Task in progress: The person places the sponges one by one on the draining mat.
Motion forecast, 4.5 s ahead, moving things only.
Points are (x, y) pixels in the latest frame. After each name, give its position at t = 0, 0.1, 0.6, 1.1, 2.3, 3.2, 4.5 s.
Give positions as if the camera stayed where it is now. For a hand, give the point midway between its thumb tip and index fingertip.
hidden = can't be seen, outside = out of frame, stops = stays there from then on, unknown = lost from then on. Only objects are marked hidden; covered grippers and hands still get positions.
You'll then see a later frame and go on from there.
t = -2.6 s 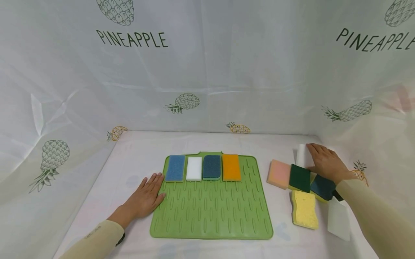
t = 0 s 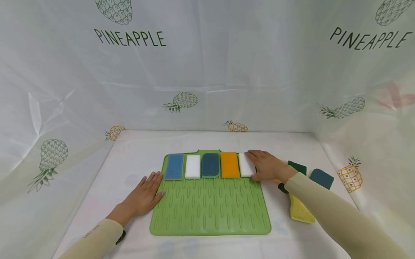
pink sponge: hidden hidden hidden hidden (276, 170) (275, 169) (221, 167)
right hand: (252, 165) (251, 165) (251, 165) (256, 157) (285, 169) (284, 171) (226, 170)

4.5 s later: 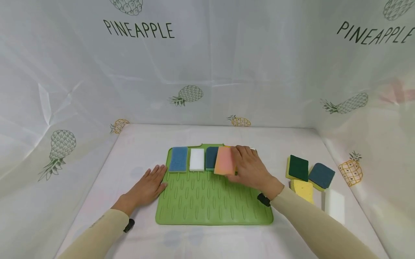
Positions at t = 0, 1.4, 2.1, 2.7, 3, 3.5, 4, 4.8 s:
pink sponge: (225, 160) (174, 195) stops
right hand: (230, 163) (177, 197) (175, 199) (197, 179) (235, 166) (293, 158) (312, 169) (306, 164)

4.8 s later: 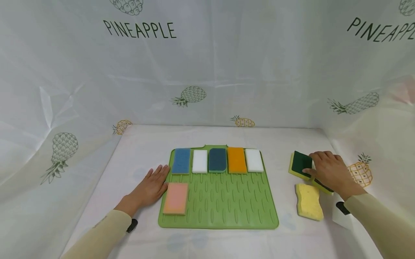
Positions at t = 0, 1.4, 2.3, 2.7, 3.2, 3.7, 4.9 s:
dark green and yellow sponge: (302, 165) (291, 159) (255, 160) (236, 169) (211, 186) (202, 197) (199, 197)
right hand: (313, 167) (299, 163) (261, 163) (240, 173) (213, 190) (203, 201) (200, 200)

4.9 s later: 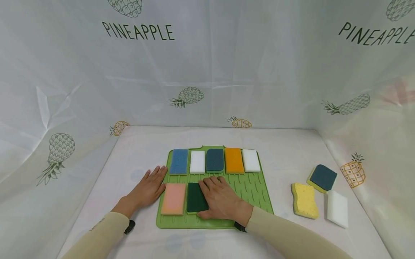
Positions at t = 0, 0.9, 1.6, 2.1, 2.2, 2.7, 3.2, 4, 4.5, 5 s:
dark blue and yellow rounded sponge: (323, 178) (323, 178) (323, 178) (321, 178) (321, 178) (321, 177) (319, 176) (296, 157) (283, 154) (263, 159)
right hand: (198, 200) (210, 188) (293, 163) (330, 178) (332, 179) (332, 180) (329, 181) (305, 162) (291, 158) (268, 162)

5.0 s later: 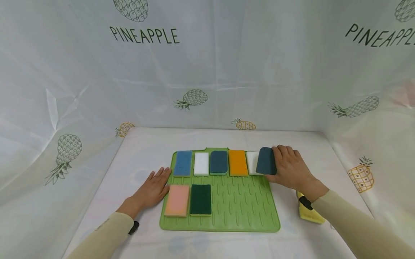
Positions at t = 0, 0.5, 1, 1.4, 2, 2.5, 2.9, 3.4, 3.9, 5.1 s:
dark blue and yellow rounded sponge: (267, 161) (245, 177) (227, 195) (224, 199) stops
yellow wavy sponge: (309, 210) (309, 210) (309, 210) (309, 210) (309, 210) (309, 210) (309, 210) (309, 210) (310, 206) (303, 185)
right hand: (273, 165) (248, 180) (230, 198) (225, 202) (224, 202) (223, 202) (232, 193) (280, 189) (309, 208) (307, 189)

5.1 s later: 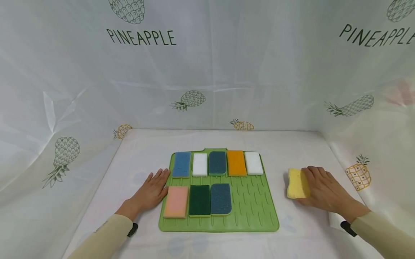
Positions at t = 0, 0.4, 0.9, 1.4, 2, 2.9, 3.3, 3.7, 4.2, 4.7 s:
yellow wavy sponge: (299, 183) (287, 178) (279, 174) (265, 182) (247, 194) (242, 197) stops
right hand: (305, 188) (293, 181) (284, 178) (270, 186) (250, 197) (244, 200) (244, 201) (244, 201) (244, 198) (271, 186)

